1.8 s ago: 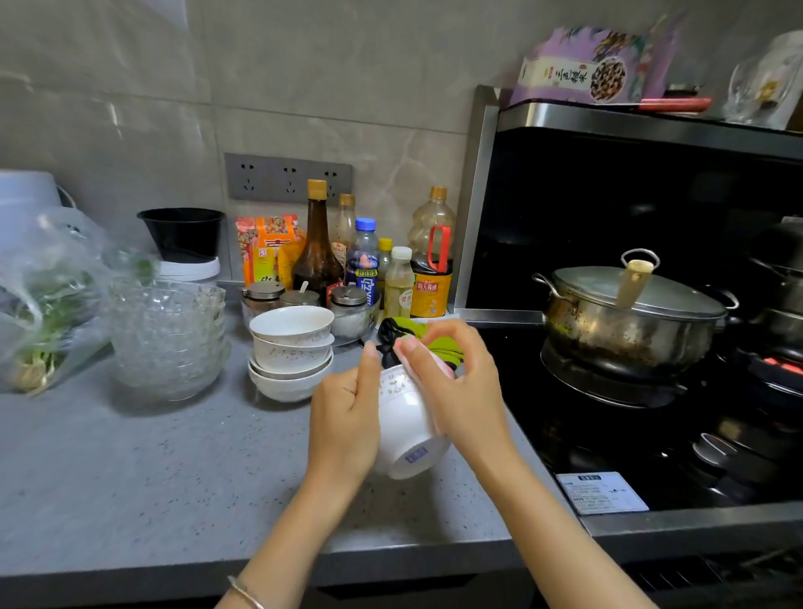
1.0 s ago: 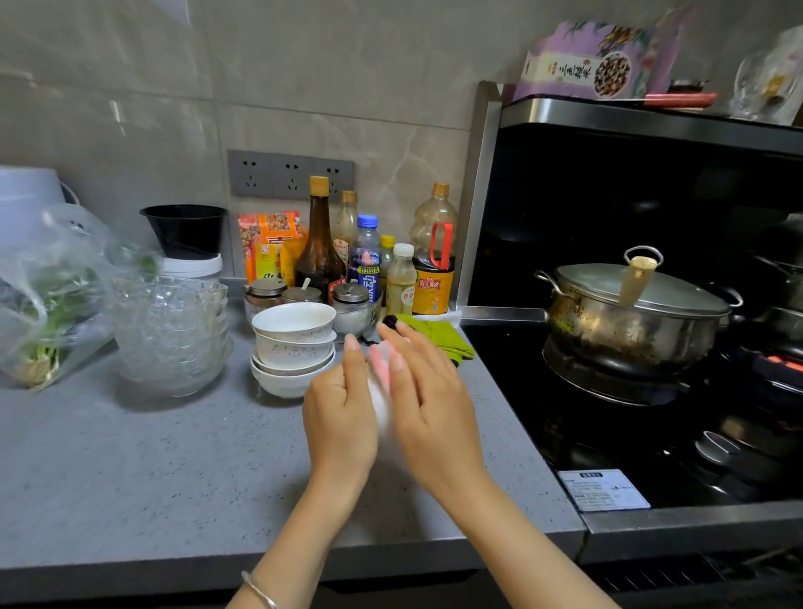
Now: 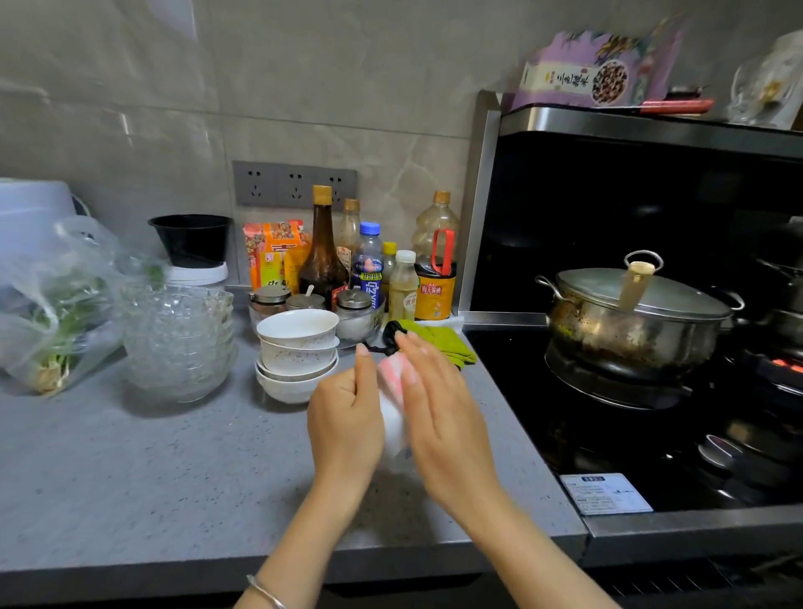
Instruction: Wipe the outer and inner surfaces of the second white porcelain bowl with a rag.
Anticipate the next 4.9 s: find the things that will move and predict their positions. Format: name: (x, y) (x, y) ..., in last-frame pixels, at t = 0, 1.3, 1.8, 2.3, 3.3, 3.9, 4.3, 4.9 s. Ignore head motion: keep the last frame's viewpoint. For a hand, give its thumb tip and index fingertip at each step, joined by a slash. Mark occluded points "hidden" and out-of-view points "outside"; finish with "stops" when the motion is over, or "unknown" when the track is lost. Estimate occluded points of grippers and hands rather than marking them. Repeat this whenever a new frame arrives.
pink and white striped rag: (391, 374) (445, 388) (409, 376) (432, 387) (378, 381) (436, 393) (432, 396) (407, 387)
left hand: (372, 338)/(369, 411) (394, 319)/(383, 394) (353, 326)/(375, 398) (388, 338)/(387, 396) (365, 334)/(382, 406) (353, 329)/(378, 375) (396, 331)/(374, 402) (365, 332)/(387, 404)
right hand: (405, 371)/(385, 336) (432, 329)/(433, 395) (417, 345)/(397, 318) (427, 332)/(409, 371) (386, 373)/(378, 331) (431, 336)/(399, 343) (421, 333)/(441, 403) (420, 349)/(388, 336)

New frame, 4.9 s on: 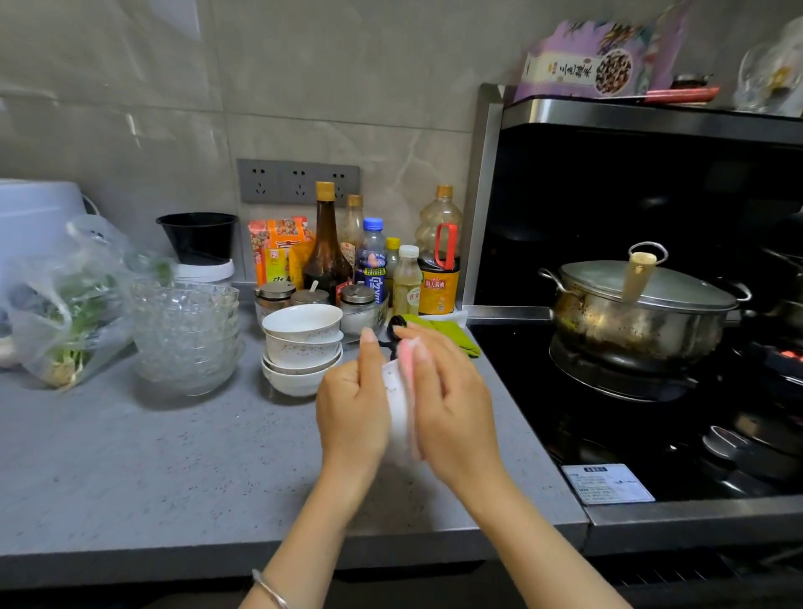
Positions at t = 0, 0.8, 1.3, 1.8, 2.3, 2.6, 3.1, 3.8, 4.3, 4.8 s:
white porcelain bowl: (397, 409) (402, 391) (407, 397) (404, 385) (401, 382) (403, 381) (413, 380) (401, 415) (399, 424) (393, 408)
pink and white striped rag: (408, 377) (441, 391) (418, 415) (373, 445) (378, 447) (385, 445) (386, 439) (414, 470) (426, 475) (417, 426)
left hand: (366, 323)/(389, 395) (377, 331)/(421, 367) (390, 376)/(411, 379) (366, 368)/(376, 353) (364, 369)/(374, 354) (379, 378)/(380, 360) (386, 378)/(384, 349) (376, 378)/(389, 366) (373, 393)/(389, 378) (360, 383)/(376, 367)
right hand: (419, 340)/(389, 328) (454, 342)/(439, 412) (392, 412)/(394, 402) (364, 451)/(352, 412) (370, 438)/(363, 417) (380, 437)/(373, 420) (376, 426)/(373, 414) (396, 464)/(407, 451) (406, 482)/(415, 452) (388, 510)/(376, 438)

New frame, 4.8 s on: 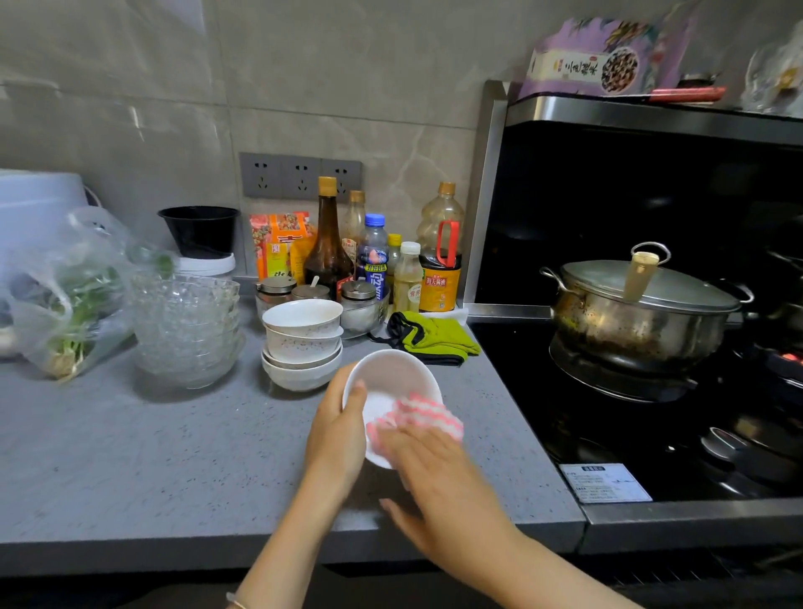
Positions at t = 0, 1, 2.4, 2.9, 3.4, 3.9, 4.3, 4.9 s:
white porcelain bowl: (391, 404) (420, 404) (409, 450) (411, 415) (410, 400) (400, 390) (395, 385) (388, 380)
pink and white striped rag: (415, 422) (403, 445) (434, 418) (409, 420) (403, 421) (448, 388) (469, 381) (460, 355)
left hand: (359, 379)/(375, 363) (393, 400)/(398, 373) (403, 398)/(420, 396) (385, 385)/(401, 378) (379, 377)/(391, 361) (348, 340)/(391, 351) (351, 349)/(388, 353) (341, 341)/(384, 339)
right hand: (385, 505)/(375, 434) (398, 467)/(377, 455) (439, 459)/(417, 409) (375, 512)/(408, 432) (392, 453)/(416, 387) (384, 416)/(397, 406) (403, 372)/(417, 370) (456, 320)/(431, 321)

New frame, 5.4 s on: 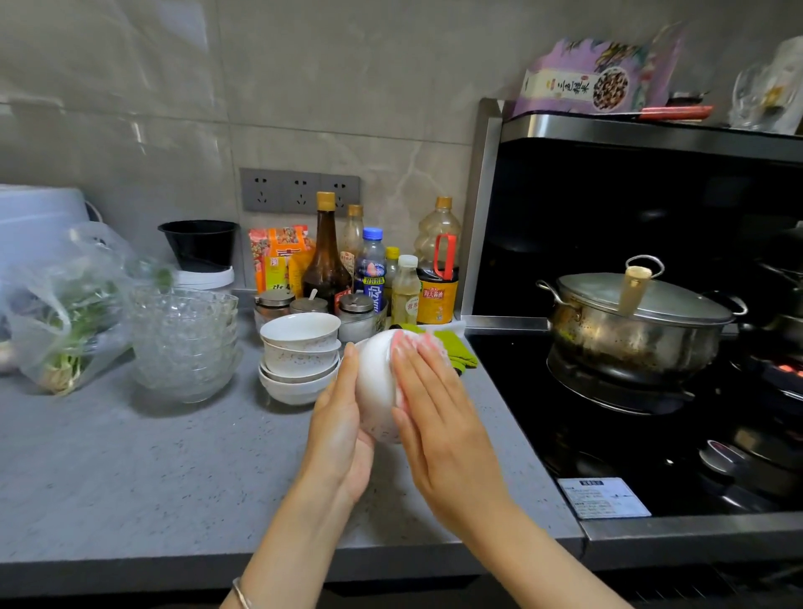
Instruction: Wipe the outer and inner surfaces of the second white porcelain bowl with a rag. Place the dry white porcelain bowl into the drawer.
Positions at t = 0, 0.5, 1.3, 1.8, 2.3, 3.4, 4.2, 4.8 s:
white porcelain bowl: (383, 385) (382, 377) (371, 399) (456, 442) (771, 570) outside outside outside
pink and white striped rag: (409, 343) (423, 340) (467, 434) (491, 474) stops
left hand: (353, 347)/(380, 344) (352, 340)/(372, 332) (331, 365)/(352, 357) (439, 399)/(447, 394) (765, 554)/(746, 531) outside outside outside/(735, 594)
right hand: (398, 397)/(397, 346) (414, 385)/(411, 334) (463, 455)/(451, 424) (509, 461)/(497, 433) outside/(745, 549) outside outside outside/(786, 584)

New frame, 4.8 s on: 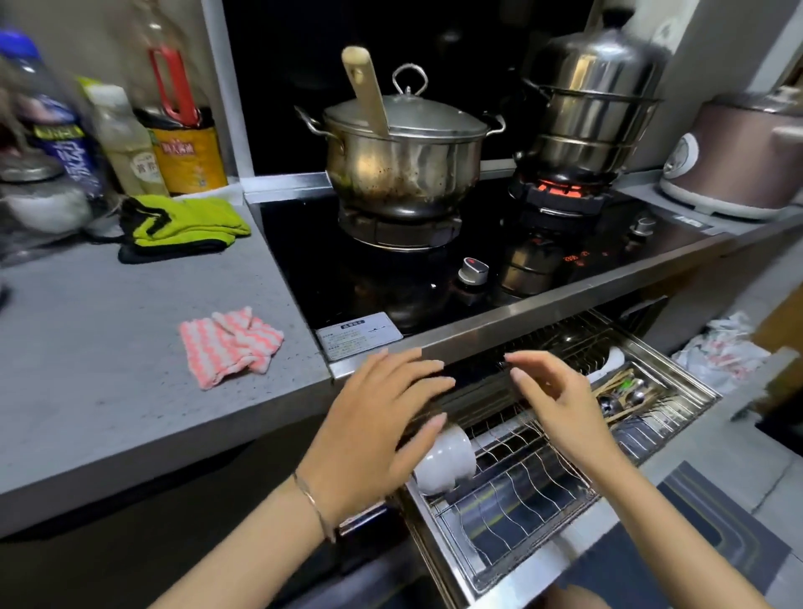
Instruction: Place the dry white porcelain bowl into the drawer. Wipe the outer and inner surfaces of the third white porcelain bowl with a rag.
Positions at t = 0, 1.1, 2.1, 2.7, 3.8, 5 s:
pink and white striped rag: (230, 345) (99, 303) (13, 310) (53, 278) (87, 245) (106, 267)
white porcelain bowl: outside outside outside outside (162, 304) (138, 321)
left hand: (442, 413)/(451, 382) (17, 305)/(28, 278) outside outside outside/(44, 260) outside
right hand: (513, 374)/(501, 359) (56, 246)/(52, 255) outside outside (15, 199)/outside outside

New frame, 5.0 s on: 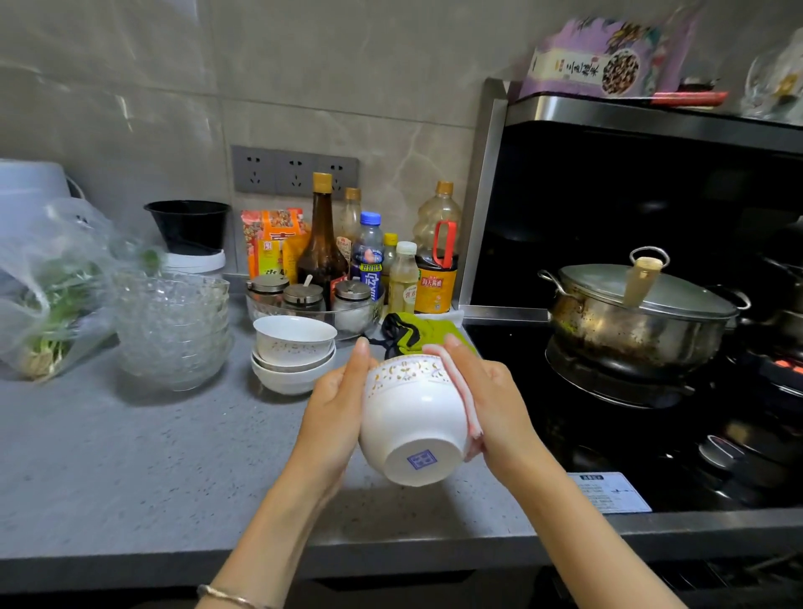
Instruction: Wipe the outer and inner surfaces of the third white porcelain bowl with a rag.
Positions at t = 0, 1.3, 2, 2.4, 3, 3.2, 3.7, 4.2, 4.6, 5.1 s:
pink and white striped rag: (462, 396) (422, 397) (448, 405) (442, 388) (404, 364) (425, 383) (457, 392) (427, 375) (432, 386) (454, 389)
white porcelain bowl: (413, 419) (411, 417) (420, 435) (404, 415) (409, 410) (411, 408) (417, 419) (401, 415) (404, 409) (412, 416)
left hand: (366, 337)/(399, 385) (384, 316)/(404, 400) (423, 333)/(396, 403) (344, 318)/(380, 382) (358, 318)/(411, 384) (395, 316)/(400, 393) (397, 331)/(392, 401) (350, 317)/(381, 385) (342, 326)/(386, 378) (387, 334)/(413, 374)
right hand: (449, 327)/(418, 363) (423, 350)/(400, 320) (430, 341)/(445, 413) (443, 344)/(417, 316) (406, 360)/(391, 320) (431, 332)/(405, 319) (442, 330)/(448, 410) (434, 347)/(407, 320) (438, 338)/(416, 318) (438, 325)/(414, 365)

